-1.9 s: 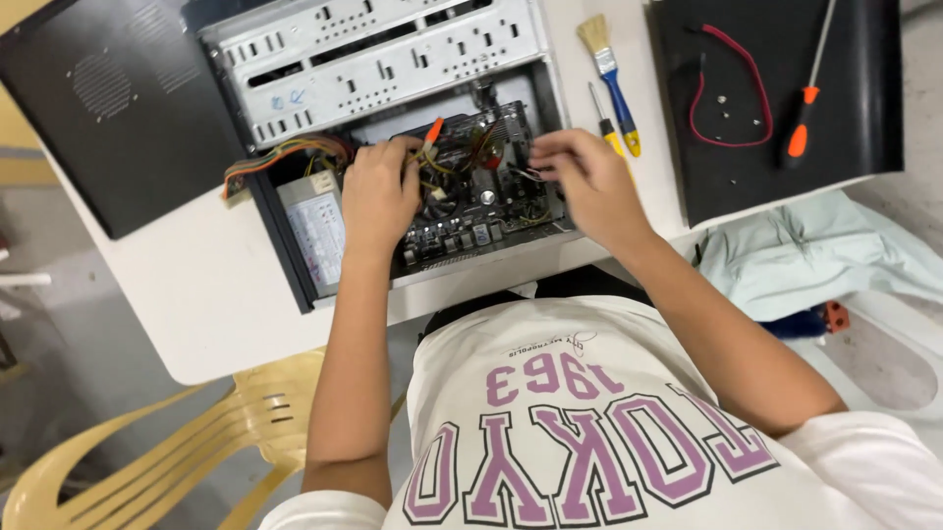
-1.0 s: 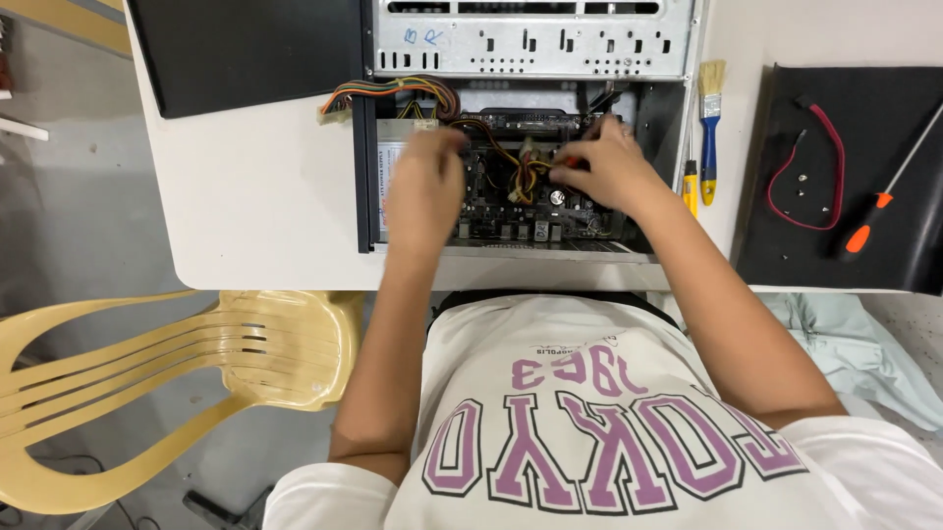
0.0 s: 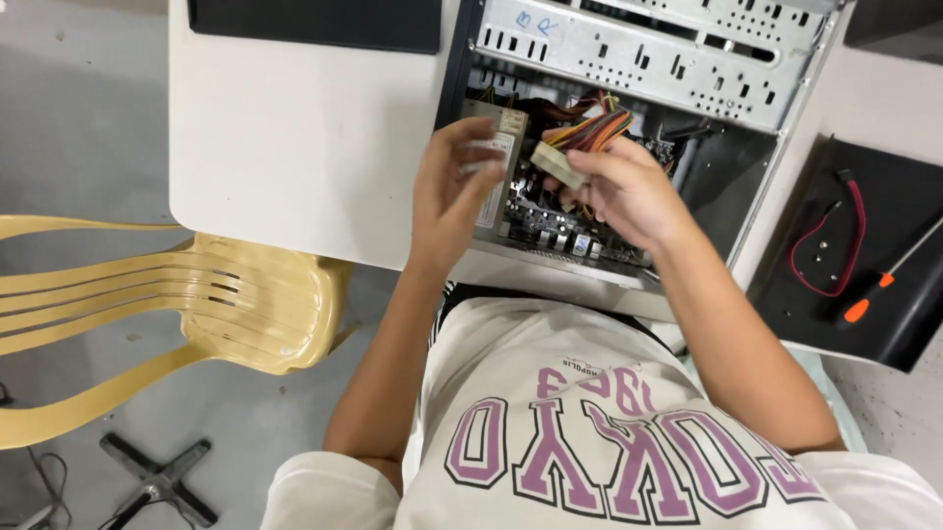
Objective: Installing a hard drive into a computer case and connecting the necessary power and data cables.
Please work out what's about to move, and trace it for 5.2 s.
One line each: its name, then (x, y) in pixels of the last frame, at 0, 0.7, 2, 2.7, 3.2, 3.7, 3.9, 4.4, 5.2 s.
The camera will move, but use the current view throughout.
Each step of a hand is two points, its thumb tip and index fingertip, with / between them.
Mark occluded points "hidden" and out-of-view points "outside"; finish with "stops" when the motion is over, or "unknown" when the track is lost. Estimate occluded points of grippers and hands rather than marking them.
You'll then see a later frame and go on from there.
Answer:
multicolored 24-pin power cable bundle: (589, 132) (622, 151) (607, 113) (603, 117) (600, 118) stops
left hand: (502, 161)/(489, 122) (600, 184)/(595, 158) (554, 124)/(571, 123) (549, 135)/(559, 118) (567, 123)/(570, 117) (576, 123)/(573, 115) (579, 124)/(573, 116) (601, 122)/(582, 116) (557, 128)/(565, 110)
right hand: (567, 157)/(556, 144) (610, 190)/(617, 161) (609, 130)/(616, 122) (609, 132)/(606, 124) (614, 137)/(617, 121) (615, 139)/(615, 129) (612, 141)/(610, 131) (613, 144)/(612, 131) (607, 148)/(607, 135)

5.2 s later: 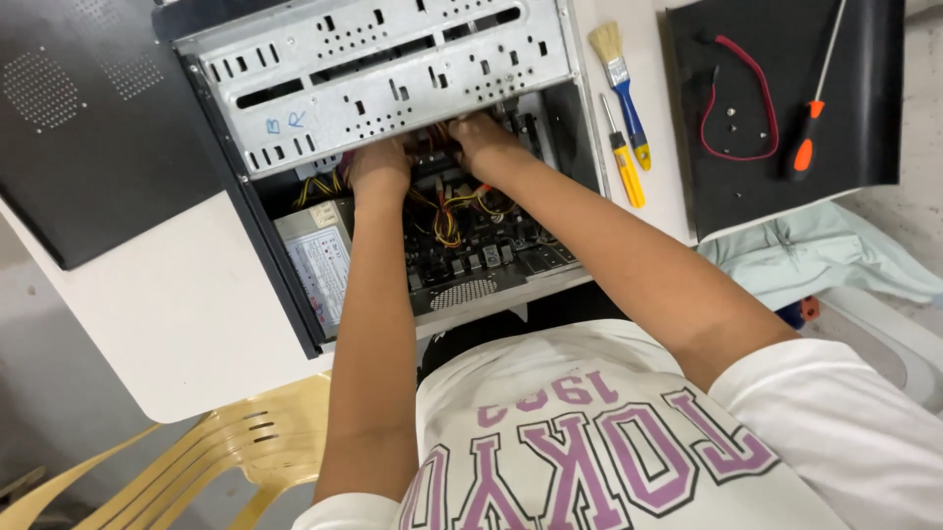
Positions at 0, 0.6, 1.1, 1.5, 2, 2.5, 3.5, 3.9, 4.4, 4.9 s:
yellow and black CPU power cable: (439, 211) (439, 211) (395, 141) hidden hidden hidden (349, 174) (349, 174) (349, 174) hidden
power leads with orange connector: (480, 191) (480, 191) (441, 140) (430, 136) (429, 136) (424, 136) (349, 70) stops
left hand: (400, 171)/(399, 148) (424, 163)/(395, 160) (395, 157)/(378, 158) (389, 131)/(373, 156) (380, 130)/(355, 117) (375, 116)/(392, 118) (516, 159)/(512, 168) (533, 208)/(529, 168) (523, 190)/(529, 182) (331, 120)/(344, 122)
right hand: (460, 157)/(456, 143) (471, 163)/(462, 151) (443, 211)/(433, 176) (415, 170)/(428, 129) (410, 116)/(405, 87) (404, 151)/(408, 90) (624, 259)/(599, 263) (635, 255)/(610, 260) (652, 242)/(627, 248) (561, 240)/(535, 246)

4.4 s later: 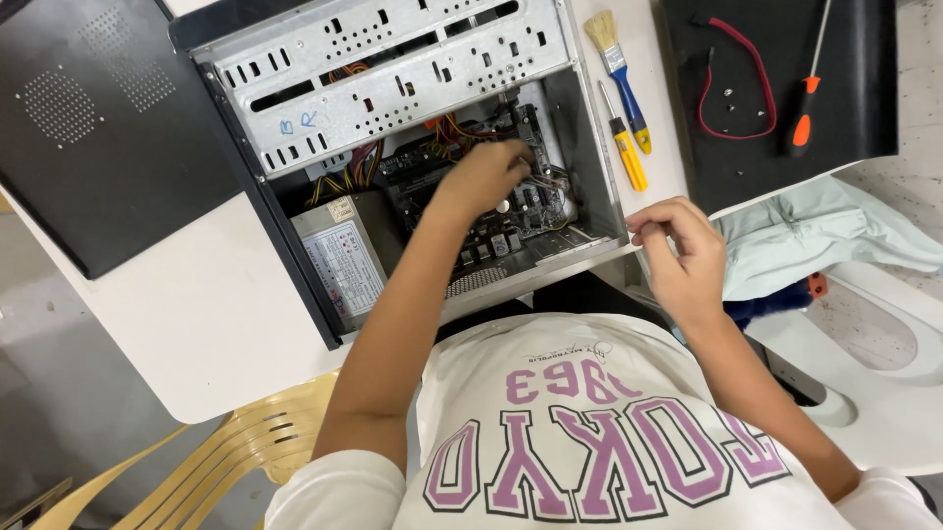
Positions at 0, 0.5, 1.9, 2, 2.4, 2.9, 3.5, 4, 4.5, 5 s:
yellow and black CPU power cable: (354, 174) hidden (330, 177) (328, 182) (329, 180) (347, 195) (393, 183) (367, 189) (387, 201) (397, 198)
left hand: (527, 177)/(532, 169) (341, 117)/(354, 119) (117, 171)/(158, 166) (106, 186)/(140, 175) (95, 188)/(134, 182) (116, 163)/(161, 159) (129, 155)/(160, 146) (126, 152)/(164, 150) (135, 161)/(160, 151) (144, 162)/(160, 146)
right hand: (653, 218)/(629, 225) (565, 221)/(541, 228) (320, 192)/(342, 196) (329, 196)/(344, 195) (351, 186)/(372, 184) (400, 223)/(385, 210) (441, 137)/(436, 131) (417, 255)/(386, 247) (427, 263)/(437, 259) (437, 259)/(433, 263)

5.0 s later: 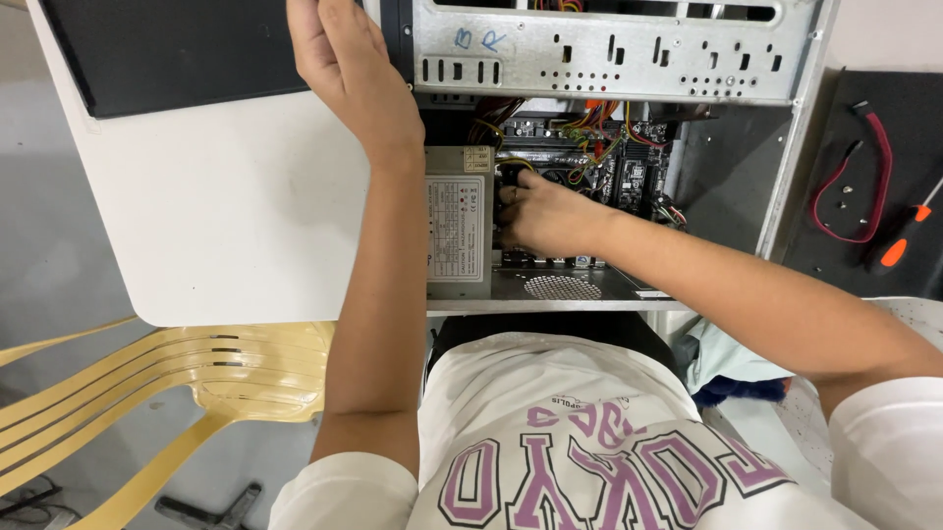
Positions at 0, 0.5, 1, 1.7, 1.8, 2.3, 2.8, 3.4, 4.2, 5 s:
red SATA data cable: (880, 208) (880, 208) (880, 208) (880, 208) (880, 208) (880, 208) (867, 215) outside (717, 363) (669, 310)
left hand: outside outside/(358, 6) outside/(352, 15) outside outside outside (786, 163)/(790, 183) (883, 195)/(874, 215) (660, 163)/(659, 154) unknown
right hand: (525, 244)/(519, 247) (525, 237)/(527, 245) (518, 248)/(512, 246) (532, 269)/(530, 259) (640, 284)/(634, 278) outside/(935, 261) (899, 117)/(920, 101) outside (833, 133)/(777, 132) (701, 146)/(691, 139)

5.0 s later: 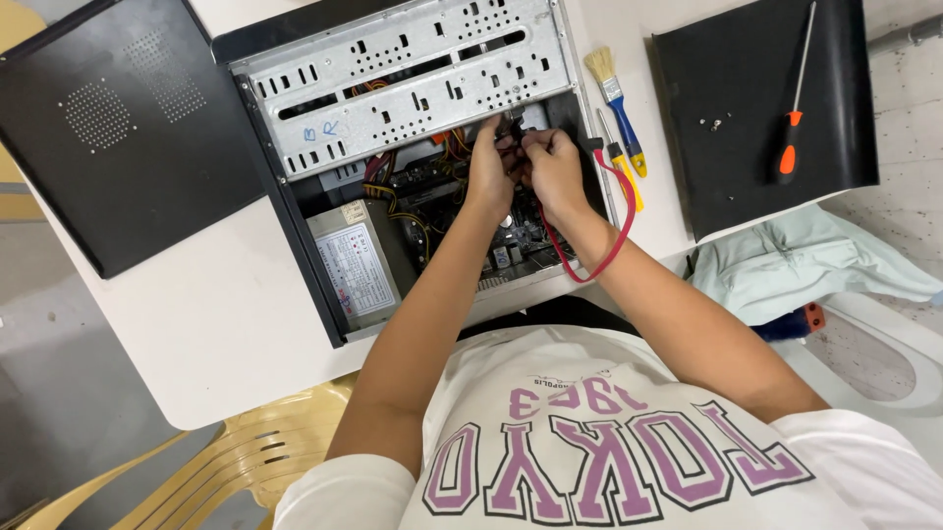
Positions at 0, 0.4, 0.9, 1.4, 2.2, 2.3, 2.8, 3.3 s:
red SATA data cable: (588, 280) (585, 276) (582, 272) (575, 270) (567, 266) (563, 256) (488, 219) (496, 197)
right hand: (528, 142)/(523, 139) (527, 140)/(527, 135) (524, 137)/(524, 133) (519, 137)/(531, 147) (578, 216)/(568, 171) (592, 207)/(577, 151) (583, 237)/(559, 261) (551, 245)/(555, 272)

